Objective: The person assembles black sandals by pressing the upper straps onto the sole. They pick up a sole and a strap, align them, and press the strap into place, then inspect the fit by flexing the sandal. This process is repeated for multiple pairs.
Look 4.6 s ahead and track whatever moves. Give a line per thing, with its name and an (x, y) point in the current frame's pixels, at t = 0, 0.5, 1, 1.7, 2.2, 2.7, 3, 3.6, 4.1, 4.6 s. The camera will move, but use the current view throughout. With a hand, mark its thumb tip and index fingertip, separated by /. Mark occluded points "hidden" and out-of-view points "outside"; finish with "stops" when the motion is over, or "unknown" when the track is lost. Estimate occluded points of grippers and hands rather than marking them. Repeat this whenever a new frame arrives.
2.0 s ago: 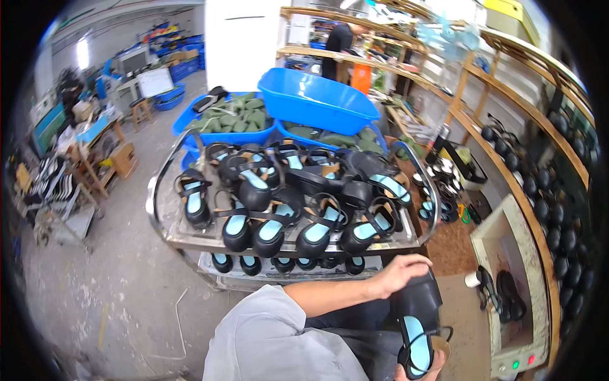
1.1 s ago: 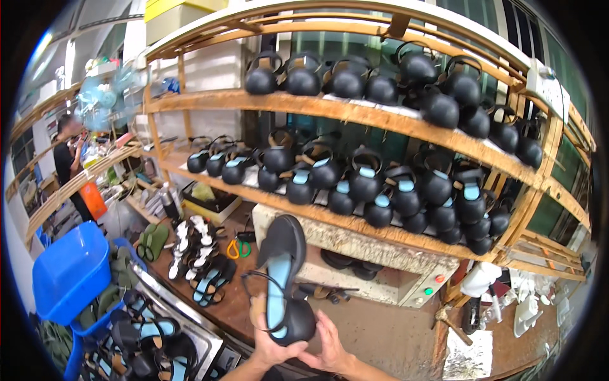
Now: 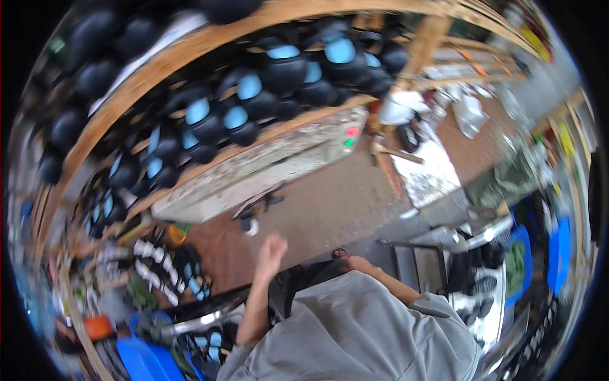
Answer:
stack of black perforated soles: hidden (472, 350) (472, 350) (468, 354) (474, 342) (478, 317) (481, 306) (429, 242) (399, 161) (396, 160)
black perforated platform sole: hidden (478, 315) (478, 315) (478, 315) (482, 313) (489, 288) (490, 289) (402, 243) (370, 177) (370, 177)
black perforated platform sole: (483, 285) (483, 285) (483, 285) (482, 285) (480, 284) (480, 284) (470, 293) (433, 253) (382, 206) (382, 206)
left hand: (284, 244)/(280, 237) (315, 265)/(312, 261) (400, 275)/(401, 273) (484, 290)/(488, 273) (460, 333)/(475, 319) (496, 280)/(492, 281) (493, 287)/(491, 291) (406, 256)/(410, 244) (369, 240)/(371, 227) (415, 327)/(425, 316)
right hand: (343, 267)/(343, 260) (352, 289)/(350, 288) (411, 278)/(414, 271) (472, 357)/(467, 354) (477, 346)/(475, 341) (484, 318)/(482, 313) (487, 308)/(486, 302) (439, 252)/(442, 238) (421, 182)/(430, 172) (314, 232)/(313, 224)

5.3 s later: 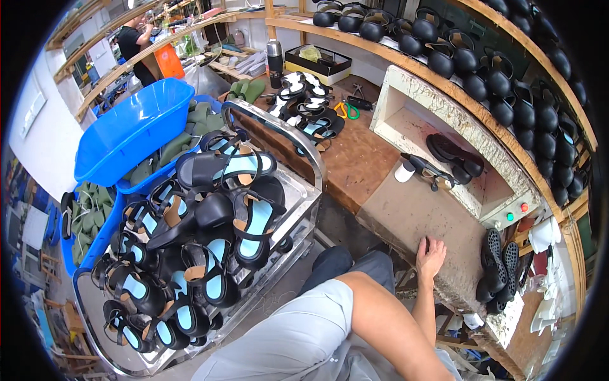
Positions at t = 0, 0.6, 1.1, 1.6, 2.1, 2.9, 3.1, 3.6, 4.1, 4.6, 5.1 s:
black sandal upper with blue insole and white underside: (319, 88) (319, 88) (313, 87) (302, 66) (429, 159) (485, 205) (474, 191) (425, 171) (427, 167) (444, 164) (433, 177)
black sandal upper with blue insole: (427, 172) (427, 172) (427, 172) (427, 172) (427, 172) (428, 153) (416, 142) (372, 284) (375, 281) (377, 281) (380, 283)
left hand: outside (452, 354)/(459, 331) (309, 81)/(301, 86) (315, 65)/(302, 67) (446, 191)/(446, 184) (416, 131)/(415, 129) (386, 115)/(383, 105) (381, 253)/(388, 252) (380, 258)/(392, 255) (385, 257)/(395, 255) (389, 260)/(399, 257)
right hand: (425, 241)/(430, 237) (422, 242)/(428, 237) (423, 249)/(428, 243) (420, 243)/(426, 236) (444, 215)/(456, 194) (493, 232)/(495, 227) (485, 219)/(485, 211) (447, 190)/(449, 176) (460, 174)/(459, 166) (467, 179)/(467, 173) (455, 191)/(456, 185)

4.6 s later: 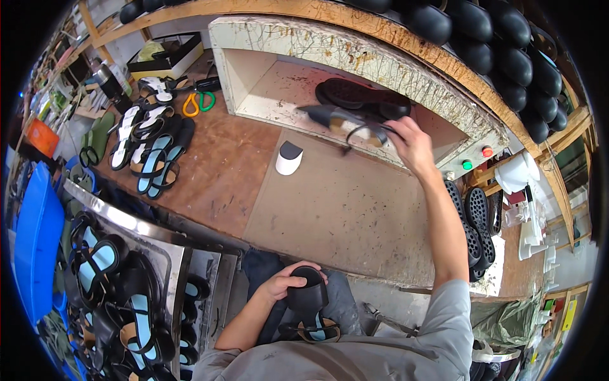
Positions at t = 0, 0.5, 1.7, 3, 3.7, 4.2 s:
black sandal upper with blue insole and white underside: (347, 125) (336, 152) (327, 151) (327, 151) hidden hidden
black sandal upper with blue insole: (310, 303) (315, 304) (312, 308) (334, 329) (331, 336) (329, 344)
black perforated platform sole: (362, 98) (362, 98) (354, 122) (326, 223) (313, 295) (315, 306)
left hand: (305, 282)/(319, 269) (311, 282)/(326, 269) (297, 284)/(319, 273) (293, 206)/(269, 193) (308, 304)/(311, 276) (316, 340)/(316, 287)
right hand: (391, 133)/(389, 124) (377, 155)/(377, 147) (378, 161)/(390, 128) (344, 337)/(335, 326) (346, 339)/(338, 335) (343, 346)/(336, 339)

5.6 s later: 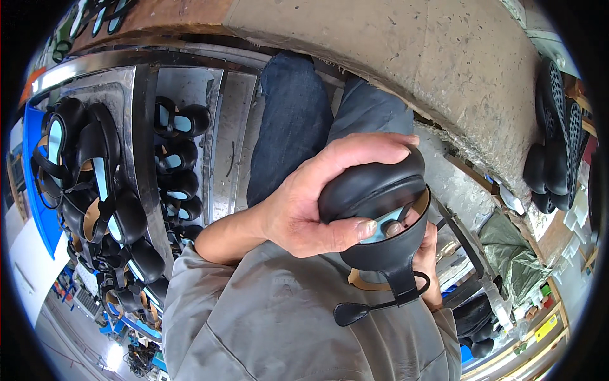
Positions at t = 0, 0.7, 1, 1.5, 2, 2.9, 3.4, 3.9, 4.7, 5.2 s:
black sandal upper with blue insole: (383, 233) (362, 241) (361, 241) (357, 245) (380, 221) (382, 236) (341, 265) (395, 284) (379, 263) (379, 263)
black perforated platform sole: (369, 189) (341, 190) (342, 193) (342, 198) (373, 163) (383, 178) (356, 217) (364, 195) (341, 236) (340, 238)
left hand: (365, 230)/(397, 145) (368, 224)/(373, 158) (366, 215)/(379, 162) (364, 217)/(385, 176) (395, 281)/(428, 142) (370, 226)/(377, 158) (308, 260)/(320, 223) (276, 152)/(383, 133) (322, 272)/(359, 169) (326, 277)/(355, 171)
right hand: (378, 235)/(383, 207) (371, 237)/(366, 214) (371, 234)/(368, 215) (369, 238)/(366, 224) (389, 234)/(391, 219) (370, 242)/(374, 217) (397, 267)/(384, 239) (403, 262)/(400, 235) (364, 261)/(400, 234) (360, 268)/(396, 232)

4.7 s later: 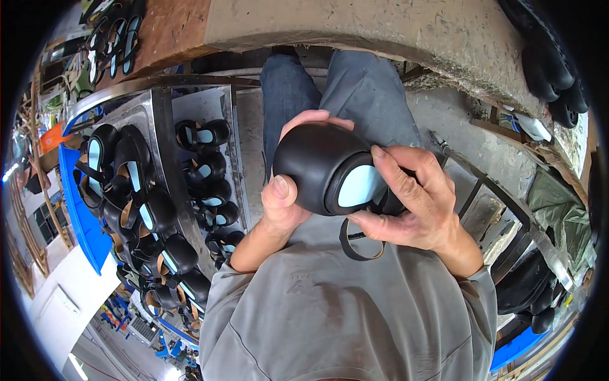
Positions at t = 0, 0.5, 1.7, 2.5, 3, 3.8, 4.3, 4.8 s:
black sandal upper with blue insole: (366, 192) (365, 192) (348, 252) (275, 244) (298, 251) (363, 289) (377, 304) (367, 293)
black perforated platform sole: (314, 167) (315, 169) (326, 165) (275, 172) (280, 165) (350, 225) (366, 241) (357, 226)
left hand: (279, 185)/(324, 108) (283, 189)/(321, 111) (321, 220)/(308, 101) (296, 247)/(233, 128) (320, 235)/(265, 143) (344, 283)/(331, 252) (357, 287)/(346, 270) (349, 273)/(337, 259)
right hand: (363, 206)/(375, 152) (360, 214)/(372, 153) (355, 204)/(344, 107) (331, 185)/(289, 93) (300, 187)/(272, 115) (403, 223)/(352, 76) (419, 272)/(391, 97) (410, 236)/(377, 80)

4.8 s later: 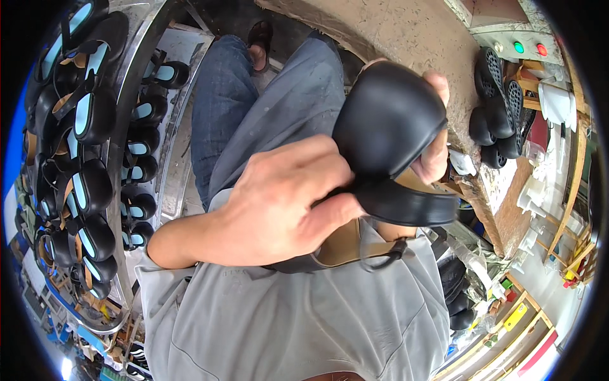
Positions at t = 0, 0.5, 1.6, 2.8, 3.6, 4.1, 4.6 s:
black sandal upper with blue insole: (373, 214) (369, 213) (249, 155) (277, 151) (290, 149) (355, 158) (345, 113)
black perforated platform sole: (379, 143) (375, 144) (304, 117) (332, 121) (351, 127) (338, 98) (313, 124)
left hand: (349, 198)/(341, 181) (341, 208)/(343, 178) (269, 172)/(282, 143) (296, 204)/(307, 150) (290, 167)/(304, 150) (304, 114)/(334, 97) (271, 86)/(305, 83)
right hand: (441, 136)/(412, 64) (425, 154)/(426, 58) (325, 143)/(277, 99) (326, 198)/(271, 140) (342, 152)/(323, 75) (384, 104)/(378, 25) (397, 66)/(411, 37)

